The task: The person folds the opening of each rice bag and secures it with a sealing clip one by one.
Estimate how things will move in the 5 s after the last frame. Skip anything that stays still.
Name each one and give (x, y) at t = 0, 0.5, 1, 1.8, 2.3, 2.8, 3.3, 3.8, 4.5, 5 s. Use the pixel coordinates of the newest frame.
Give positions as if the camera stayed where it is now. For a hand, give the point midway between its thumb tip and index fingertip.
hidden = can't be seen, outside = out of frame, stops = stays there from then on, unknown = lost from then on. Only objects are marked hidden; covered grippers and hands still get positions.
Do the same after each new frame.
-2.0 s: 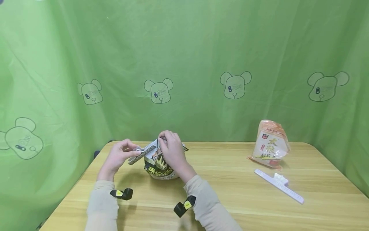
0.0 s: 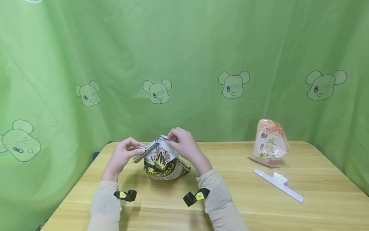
gray sealing clip: (146, 151) (147, 151) (147, 150) (150, 147) (150, 146) stops
white, black and yellow rice bag: (163, 160) (161, 160) (161, 159) (161, 159) (160, 159) (162, 160) (161, 161) (158, 161) (172, 160) (172, 160)
left hand: (151, 148) (152, 147) (153, 147) (156, 144) (157, 143) (157, 142) (154, 141) (147, 137) (149, 130) (165, 133)
right hand: (177, 141) (177, 141) (177, 141) (176, 141) (177, 141) (177, 140) (179, 138) (181, 135) (187, 130) (202, 125)

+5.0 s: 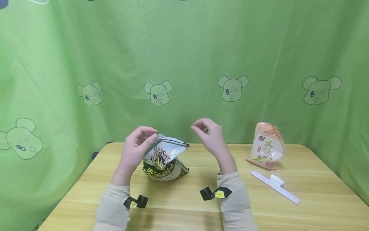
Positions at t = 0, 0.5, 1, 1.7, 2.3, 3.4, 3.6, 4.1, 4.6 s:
left hand: (165, 134) (181, 141) (196, 150) (214, 160) (236, 150) (249, 146) (251, 148) (246, 152) (242, 151)
right hand: (201, 126) (215, 128) (233, 131) (255, 131) (284, 126) (289, 138) (287, 142) (285, 147) (280, 146)

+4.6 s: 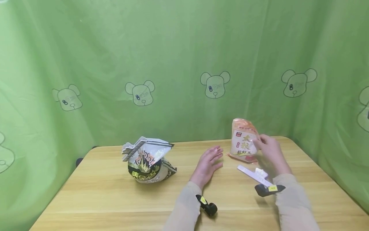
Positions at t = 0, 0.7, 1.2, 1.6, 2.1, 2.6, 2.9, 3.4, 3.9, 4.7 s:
orange and white rice bag: (244, 141) (237, 141) (230, 143) (225, 143) (223, 145) (219, 146) (216, 146) (212, 149) (206, 152) (205, 155)
left hand: (227, 147) (230, 147) (226, 145) (222, 144) (219, 143) (215, 141) (213, 139) (209, 135) (208, 131) (208, 129)
right hand: (262, 140) (254, 138) (247, 139) (242, 142) (240, 143) (236, 143) (234, 145) (230, 146) (223, 148) (219, 152)

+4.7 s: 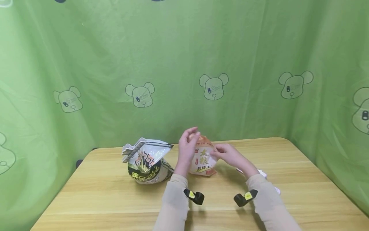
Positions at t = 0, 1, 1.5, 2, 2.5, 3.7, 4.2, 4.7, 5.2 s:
left hand: (207, 130) (213, 133) (214, 135) (213, 135) (212, 135) (214, 138) stops
right hand: (218, 153) (220, 147) (219, 148) (218, 149) (218, 150) (215, 145) (216, 145) stops

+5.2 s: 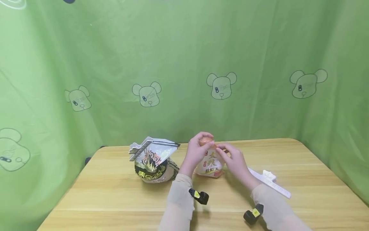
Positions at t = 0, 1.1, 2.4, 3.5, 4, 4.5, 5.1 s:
right hand: (225, 147) (228, 151) (230, 157) (231, 158) (231, 157) (247, 158) (269, 161)

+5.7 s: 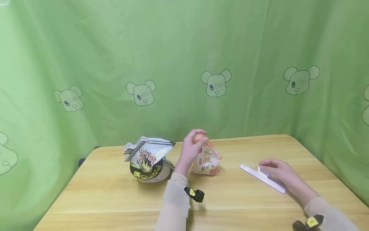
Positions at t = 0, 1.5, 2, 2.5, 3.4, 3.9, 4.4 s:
lavender sealing clip: (262, 177) (261, 177) (261, 177) (261, 177) (258, 171) (256, 166) (254, 162)
right hand: (267, 165) (266, 167) (266, 167) (267, 163) (267, 157) (267, 155) (266, 154)

